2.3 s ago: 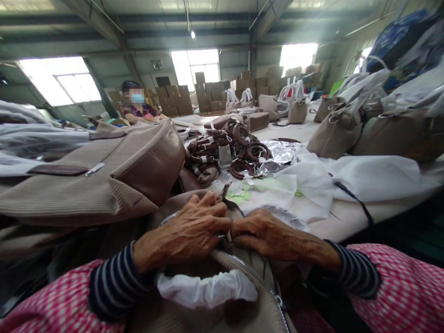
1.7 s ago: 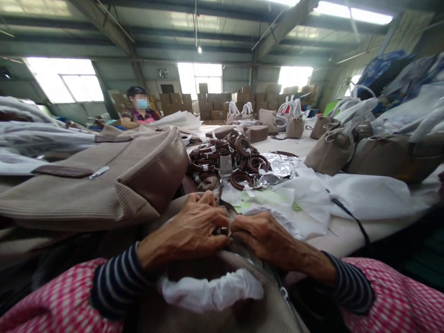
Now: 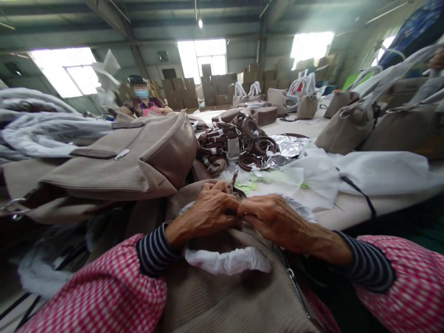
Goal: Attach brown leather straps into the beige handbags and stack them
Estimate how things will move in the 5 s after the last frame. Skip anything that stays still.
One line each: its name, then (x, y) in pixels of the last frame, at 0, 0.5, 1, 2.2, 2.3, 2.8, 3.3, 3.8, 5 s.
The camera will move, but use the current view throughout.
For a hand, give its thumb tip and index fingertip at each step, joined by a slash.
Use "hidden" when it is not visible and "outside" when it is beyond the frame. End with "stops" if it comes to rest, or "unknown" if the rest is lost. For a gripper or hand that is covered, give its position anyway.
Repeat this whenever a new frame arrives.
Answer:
beige corduroy handbag: (229, 268) (226, 262) (227, 257) (226, 257) (226, 255) (226, 249) (226, 247) (230, 251) (226, 230)
left hand: (243, 217)/(237, 221) (240, 208)/(233, 215) (245, 211)/(234, 215) (232, 213)/(235, 216) (232, 213)/(233, 217) (237, 213)/(238, 211) (238, 219)/(237, 223) (234, 215)/(237, 216) (230, 213)/(231, 222)
right hand: (248, 215)/(245, 221) (261, 239)/(269, 244) (257, 237)/(264, 242) (236, 226)/(237, 227) (234, 225)/(233, 222) (237, 222)/(237, 224) (240, 218)/(243, 224) (245, 235)/(239, 215) (237, 155)/(236, 157)

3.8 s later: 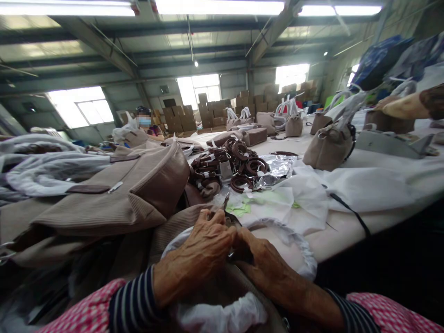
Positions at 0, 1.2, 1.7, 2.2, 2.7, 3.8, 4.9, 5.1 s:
beige corduroy handbag: (222, 289) (218, 263) (221, 255) (219, 263) (214, 276) (221, 270) (207, 286) (208, 287)
coiled brown leather strap: (240, 183) (240, 183) (240, 183) (241, 184) (256, 177) (267, 214) stops
left hand: (225, 244)/(229, 246) (222, 243)/(223, 253) (223, 241)/(220, 251) stops
right hand: (238, 267)/(231, 244) (228, 179)/(228, 180) (243, 191)/(242, 194) (257, 189)/(247, 191) (254, 179)/(254, 183) (246, 197)/(241, 202) (247, 201)/(247, 203) (247, 199)/(248, 201)

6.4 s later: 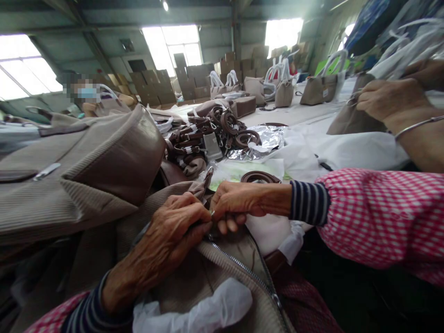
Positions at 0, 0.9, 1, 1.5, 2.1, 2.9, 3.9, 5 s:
beige corduroy handbag: (205, 282) (203, 279) (203, 278) (202, 279) (206, 275) (207, 278) (210, 279) (211, 271)
left hand: (210, 224)/(206, 232) (210, 221)/(208, 229) (211, 221)/(207, 229) (210, 218)/(206, 224) (209, 213)/(208, 221) (211, 212)/(209, 220) (213, 211)/(209, 217) (212, 205)/(211, 212)
right hand: (212, 221)/(216, 228) (208, 218)/(214, 223) (207, 219)/(217, 219) (225, 228)/(212, 233) (228, 230)/(207, 230) (217, 238)/(217, 241) (226, 230)/(225, 234) (209, 200)/(210, 200)

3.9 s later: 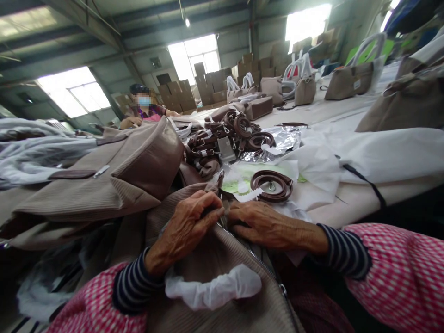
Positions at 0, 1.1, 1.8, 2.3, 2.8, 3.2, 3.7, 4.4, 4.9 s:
beige corduroy handbag: (219, 270) (220, 264) (215, 255) (221, 251) (218, 250) (216, 252) (219, 259) (222, 258) (224, 259)
coiled brown leather strap: (271, 186) (271, 186) (271, 186) (271, 186) (271, 186) (271, 186) (263, 183) (248, 183) (236, 192)
left hand: (223, 209)/(219, 214) (222, 204)/(221, 210) (223, 191)/(218, 197) (221, 192)/(217, 199) (225, 197)/(226, 202) (223, 194)/(222, 201) (223, 196)/(224, 201) (227, 199)/(225, 200) (229, 200)/(228, 203)
right hand: (235, 228)/(234, 232) (221, 200)/(222, 199) (237, 188)/(238, 189) (237, 201)/(234, 200) (229, 194)/(230, 198) (276, 186)/(266, 186) (274, 198)/(271, 194) (250, 189)/(247, 174) (237, 201)/(240, 188)

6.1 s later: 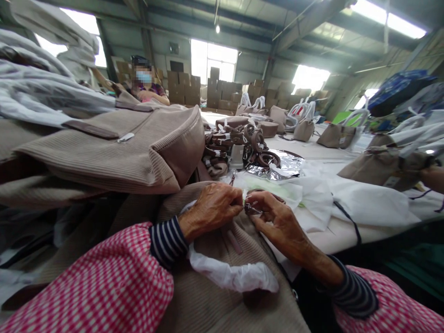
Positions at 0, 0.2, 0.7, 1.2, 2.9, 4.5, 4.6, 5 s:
beige corduroy handbag: (232, 265) (232, 265) (231, 263) (232, 248) (242, 214) (243, 230) (233, 235) (225, 254)
coiled brown leather strap: (264, 202) (262, 200) (266, 201) (272, 200) (275, 197) (275, 195) (273, 196) (267, 195)
right hand: (254, 216)/(248, 202) (254, 211)/(251, 205) (253, 215)/(243, 213) (249, 217)/(245, 210) (247, 213)/(250, 212) (245, 199)/(241, 206) (244, 200)/(240, 206) (243, 203)/(240, 208)

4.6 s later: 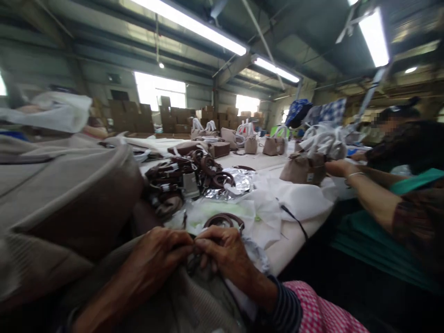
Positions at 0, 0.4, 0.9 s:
beige corduroy handbag: (184, 296) (175, 332) (179, 327)

